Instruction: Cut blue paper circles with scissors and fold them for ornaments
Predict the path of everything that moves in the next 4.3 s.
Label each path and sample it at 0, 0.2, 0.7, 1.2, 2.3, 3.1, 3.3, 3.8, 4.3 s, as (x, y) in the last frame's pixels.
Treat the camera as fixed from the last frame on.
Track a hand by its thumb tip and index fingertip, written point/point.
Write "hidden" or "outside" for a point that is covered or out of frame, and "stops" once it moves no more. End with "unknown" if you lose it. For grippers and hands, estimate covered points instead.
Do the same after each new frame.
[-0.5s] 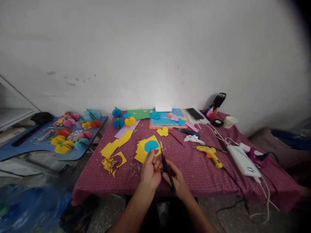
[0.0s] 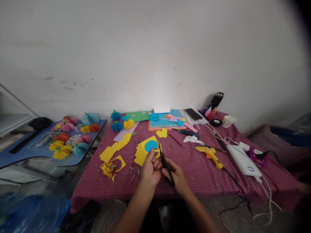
black scissors: (166, 166) (163, 150) (161, 144) (160, 143) (160, 143) (163, 146) (165, 147) (169, 151) (169, 151)
yellow paper with blue circle template: (151, 145) (150, 134) (150, 131) (150, 131) (149, 130) (150, 132) (154, 132) (166, 137) (164, 142)
left hand: (153, 148)/(152, 156) (153, 136)/(152, 143) (154, 134)/(152, 139) (153, 134)/(152, 138) (151, 133)/(151, 139) (152, 134)/(150, 137) (155, 135)/(153, 137) (167, 141)/(165, 139) (167, 141)/(164, 142)
right hand: (162, 168)/(160, 160) (160, 154)/(157, 148) (159, 148)/(157, 142) (159, 146)/(157, 141) (159, 147)/(157, 140) (167, 150)/(165, 143) (167, 151)/(165, 145) (170, 140)/(170, 144) (169, 142)/(170, 146)

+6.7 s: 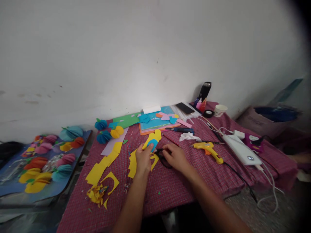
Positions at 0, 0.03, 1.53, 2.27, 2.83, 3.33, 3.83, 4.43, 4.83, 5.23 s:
black scissors: (161, 155) (161, 155) (163, 156) (164, 156) (164, 156) (165, 157) (165, 157) (165, 158) (166, 157) (168, 158)
left hand: (154, 144)/(151, 144) (153, 143)/(150, 143) (147, 143)/(145, 143) (148, 143)/(147, 142) stops
right hand: (163, 151)/(162, 153) (164, 154)/(162, 154) (164, 164)/(160, 155) (164, 162)/(161, 158) (164, 163)/(161, 157) (164, 162)/(161, 157) (164, 163)/(161, 156) (164, 163)/(161, 156) (165, 164)/(161, 156) (167, 164)/(163, 156)

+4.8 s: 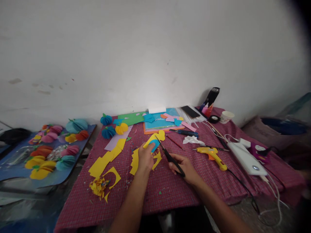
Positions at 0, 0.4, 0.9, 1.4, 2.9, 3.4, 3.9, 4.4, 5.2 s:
black scissors: (170, 158) (172, 159) (174, 160) (174, 159) (179, 161) (179, 160) (182, 162) (182, 162) (185, 162)
yellow paper with blue circle template: (154, 144) (155, 144) (156, 145) (156, 146) (159, 148) (160, 149) (161, 150) stops
left hand: (155, 143)/(153, 142) (156, 143)/(154, 143) (157, 144)/(155, 143) (158, 144)/(155, 144) (162, 147)/(157, 145) (163, 147)/(158, 145) (164, 149)/(160, 146) (164, 149)/(160, 146) (165, 151)/(160, 147)
right hand: (169, 164)/(165, 156) (171, 165)/(167, 156) (174, 166)/(169, 158) (174, 165)/(169, 158) (180, 166)/(175, 161) (180, 166)/(175, 162) (183, 167)/(177, 162) (183, 167)/(177, 162) (186, 169)/(180, 164)

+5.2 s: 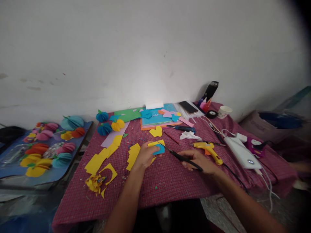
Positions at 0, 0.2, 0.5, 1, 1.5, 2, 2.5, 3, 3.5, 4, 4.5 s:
yellow paper with blue circle template: (158, 148) (158, 148) (159, 149) (160, 149) (160, 150) (161, 150) (161, 152) (161, 153) stops
left hand: (161, 147)/(156, 143) (161, 148)/(156, 143) (162, 149)/(158, 145) (163, 149)/(159, 147) (163, 150)/(161, 148) (163, 150)/(161, 148) (163, 152)/(162, 150) (164, 153)/(162, 151) stops

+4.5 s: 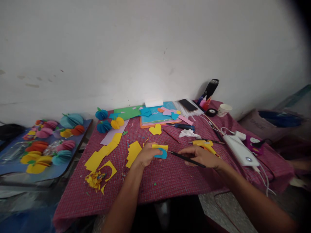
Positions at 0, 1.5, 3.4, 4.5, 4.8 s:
black scissors: (185, 158) (180, 165) (177, 156) (171, 162) (171, 160)
yellow paper with blue circle template: (161, 152) (162, 150) (152, 142) (149, 140) (149, 140)
left hand: (163, 152)/(162, 150) (164, 152)/(163, 150) (154, 140)/(152, 140) (151, 138)/(149, 138) (151, 138)/(149, 139)
right hand: (185, 164)/(176, 158) (167, 151)/(168, 152) (183, 164)/(179, 154) (178, 171)/(172, 164) (179, 166)/(172, 162)

